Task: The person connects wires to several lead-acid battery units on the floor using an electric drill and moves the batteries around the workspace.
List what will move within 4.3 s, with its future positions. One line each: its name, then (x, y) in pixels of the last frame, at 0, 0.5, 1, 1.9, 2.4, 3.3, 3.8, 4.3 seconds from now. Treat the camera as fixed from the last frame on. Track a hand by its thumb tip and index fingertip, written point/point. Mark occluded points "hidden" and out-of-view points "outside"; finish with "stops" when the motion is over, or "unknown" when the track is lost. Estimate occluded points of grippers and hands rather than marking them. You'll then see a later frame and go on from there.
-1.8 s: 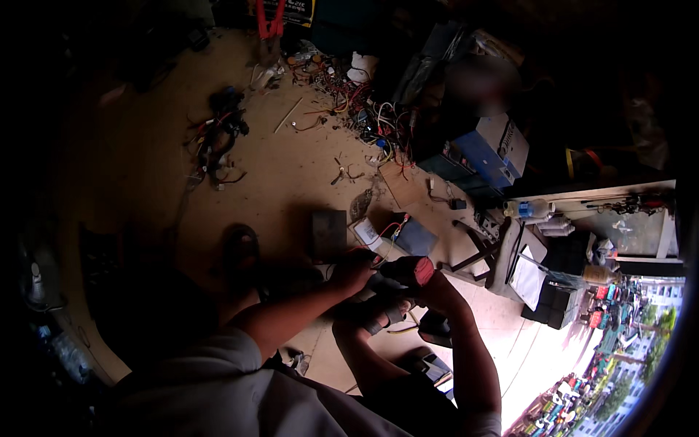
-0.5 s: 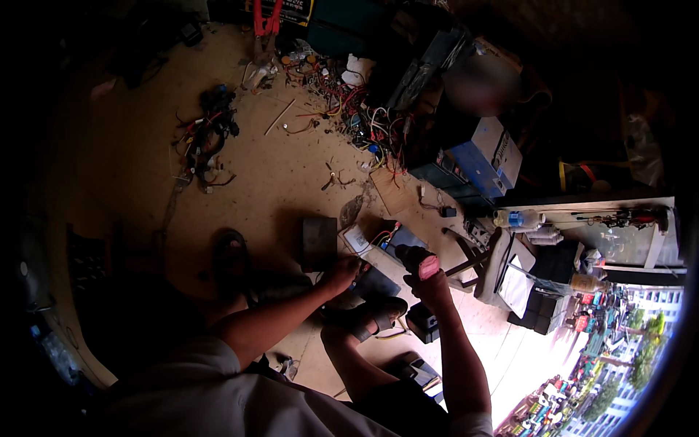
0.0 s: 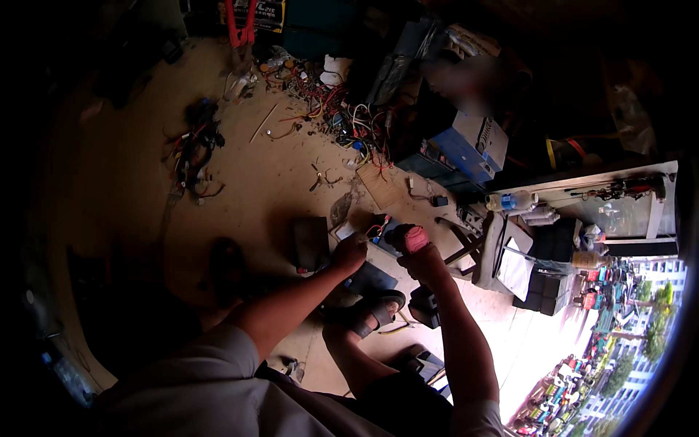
left hand: (364, 242)/(365, 240) (380, 247)/(375, 230) (383, 249)/(375, 226) (382, 248)/(378, 225) (381, 247)/(378, 226) (381, 246)/(379, 230) stops
right hand: (401, 260)/(407, 260) (396, 262)/(399, 263) (406, 262)/(405, 254) (413, 255)/(414, 250) (404, 260)/(408, 250) (421, 253)/(411, 239) (420, 241)/(409, 236) (406, 262)/(409, 254)

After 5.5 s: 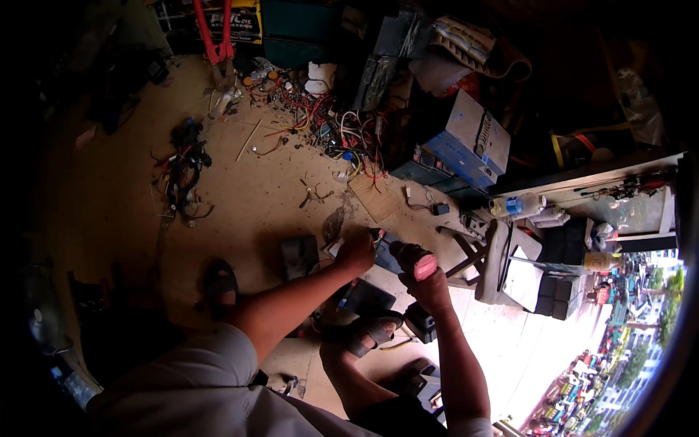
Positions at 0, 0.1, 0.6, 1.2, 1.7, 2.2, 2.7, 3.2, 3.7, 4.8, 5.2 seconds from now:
red and black cordless drill: (417, 263) (417, 264) (417, 263) (416, 264) (414, 265) (416, 256) (416, 243) (421, 258) (417, 261) (415, 243) (414, 241)
left hand: (371, 245)/(369, 242) (372, 244)/(370, 243) (369, 231)/(366, 231) (373, 238)/(369, 246) (373, 237)/(370, 238) (372, 246)/(370, 241) (375, 245)/(371, 244) (371, 245)/(370, 232) (373, 245)/(371, 240) (373, 244)/(373, 239) (379, 240)/(381, 229)
right hand: (402, 278)/(405, 254) (403, 278)/(408, 255) (403, 276)/(407, 253) (399, 276)/(401, 252) (401, 279)/(404, 259) (401, 274)/(405, 256) (403, 263)/(406, 251) (402, 273)/(408, 252) (402, 275)/(402, 253) (401, 260)/(402, 245) (402, 261)/(405, 247)

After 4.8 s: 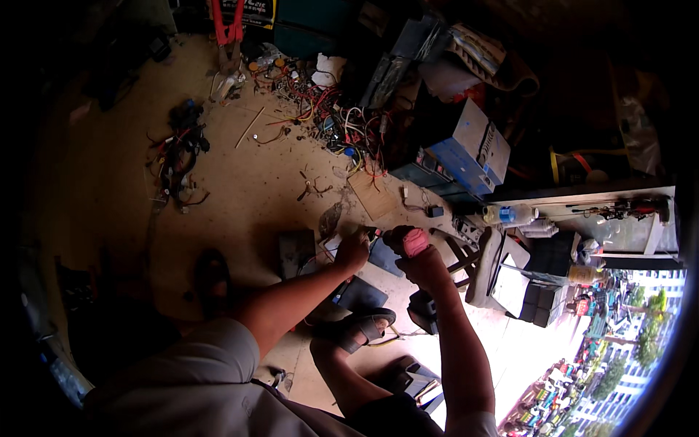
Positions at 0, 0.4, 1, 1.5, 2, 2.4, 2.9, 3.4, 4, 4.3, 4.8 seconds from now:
red and black cordless drill: (411, 244) (409, 240) (406, 253) (485, 400) outside outside (472, 409) (462, 373) (472, 374) (463, 380) (443, 408)
red and yellow battery wires: (369, 234) (371, 232) (373, 236) (344, 247) (325, 260) (454, 117) (344, 203) (356, 177) (369, 166) stops
left hand: (367, 241)/(366, 236) (372, 238)/(375, 227) (375, 239)/(377, 234) (351, 245)/(346, 247) (325, 226)/(321, 224) (425, 94)/(408, 69) (320, 220)/(329, 204) (334, 204)/(340, 195) (331, 114)/(332, 94) (246, 228)/(231, 222) (256, 265)/(249, 257)
right hand: (397, 259)/(398, 245) (397, 261)/(400, 247) (392, 269)/(398, 255) (435, 358)/(450, 329) outside/(405, 414) (423, 406)/(440, 379) (429, 398)/(442, 370) (431, 388)/(442, 359) (428, 387)/(444, 353) (424, 388)/(437, 366) (410, 395)/(419, 366)

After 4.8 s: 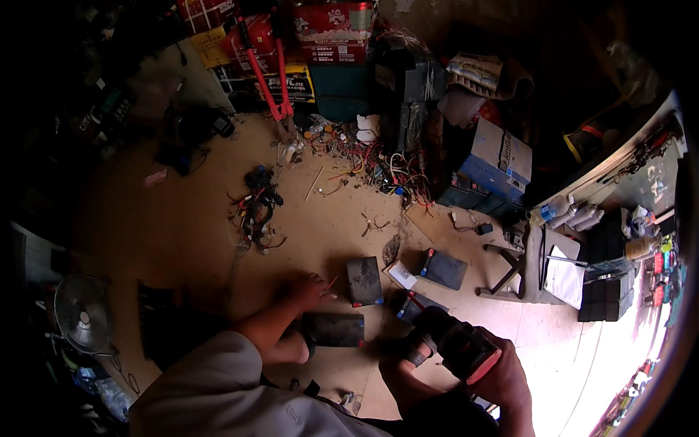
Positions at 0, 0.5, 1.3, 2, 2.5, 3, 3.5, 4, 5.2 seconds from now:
red and black cordless drill: (463, 346) (459, 327) (506, 340) (558, 377) (409, 413) (399, 419) (388, 436) stops
black lead-acid battery: (416, 308) (416, 308) (416, 308) (416, 308) (416, 308) (416, 308) (416, 308) (414, 306) (495, 342)
left hand: (330, 293)/(324, 288) (394, 135)/(383, 116) (336, 317)/(331, 297) (311, 327)/(310, 304) (176, 273)/(174, 250) (182, 269)/(175, 250) (164, 297)/(161, 284) (167, 293)/(160, 278) (187, 270)/(182, 263)
right hand: (453, 369)/(461, 340) (445, 353)/(455, 332) (483, 355)/(502, 334) (524, 387)/(543, 372) (396, 422)/(412, 420) (393, 419)/(402, 418) (421, 381)/(440, 373) (416, 321)/(426, 292) (461, 348)/(492, 352)

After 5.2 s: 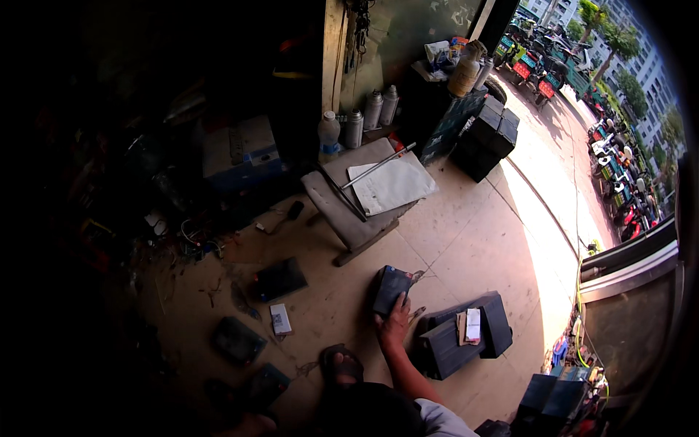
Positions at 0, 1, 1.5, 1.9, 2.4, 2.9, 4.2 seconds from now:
black lead-acid battery: (280, 279) (271, 282) (345, 289) (420, 270) (460, 207) (476, 190) (476, 190)
black lead-acid battery: (391, 291) (458, 173) stops
black lead-acid battery: (263, 387) (263, 387) (263, 387) (263, 387) (263, 387) (263, 384) (402, 270)
left hand: (128, 426)/(126, 424) (127, 432)/(128, 431) outside/(122, 436) (128, 428)/(127, 427) (124, 435)/(123, 435) outside (125, 430)/(124, 427)
right hand: (376, 315)/(406, 294) (293, 294)/(280, 260) (345, 309)/(369, 288) (400, 287)/(434, 285) (454, 223)/(473, 215) (284, 374)/(270, 358) (382, 291)/(415, 284)

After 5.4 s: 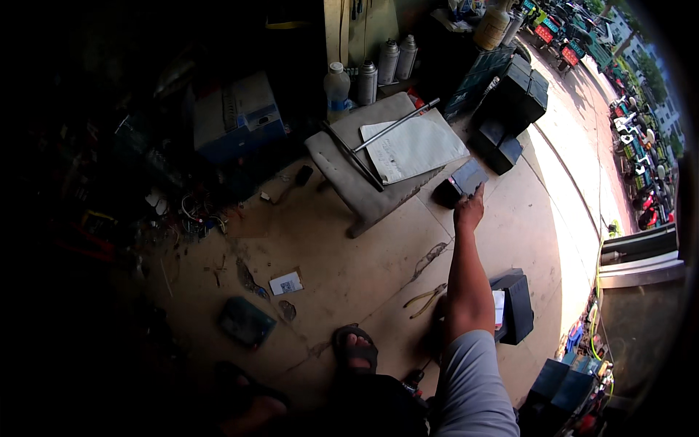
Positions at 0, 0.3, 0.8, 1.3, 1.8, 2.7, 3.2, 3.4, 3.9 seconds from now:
black lead-acid battery: (463, 181) (462, 160) (462, 160) (462, 160) (462, 160) (462, 160) (462, 160) hidden hidden
black lead-acid battery: (247, 321) (247, 321) (246, 325) (254, 339) (284, 342) (442, 223) (467, 179) stops
small white printed card: (286, 283) (286, 283) (286, 283) (286, 283) (286, 283) (286, 283) (286, 283) (280, 286) (251, 267)
left hand: (136, 424)/(131, 417) (209, 385)/(181, 356) (264, 352)/(230, 321) (253, 350)/(248, 347) (279, 349)/(281, 344) (262, 373)/(255, 360) (280, 307)/(272, 286) (283, 299)/(280, 278) (258, 277)/(251, 268)
right hand: (460, 198)/(478, 183) (395, 243)/(404, 229) (306, 343)/(302, 319) (273, 349)/(262, 324) (307, 340)/(290, 323) (430, 238)/(463, 226) (402, 249)/(408, 233) (352, 319)/(350, 304) (356, 316)/(357, 303)

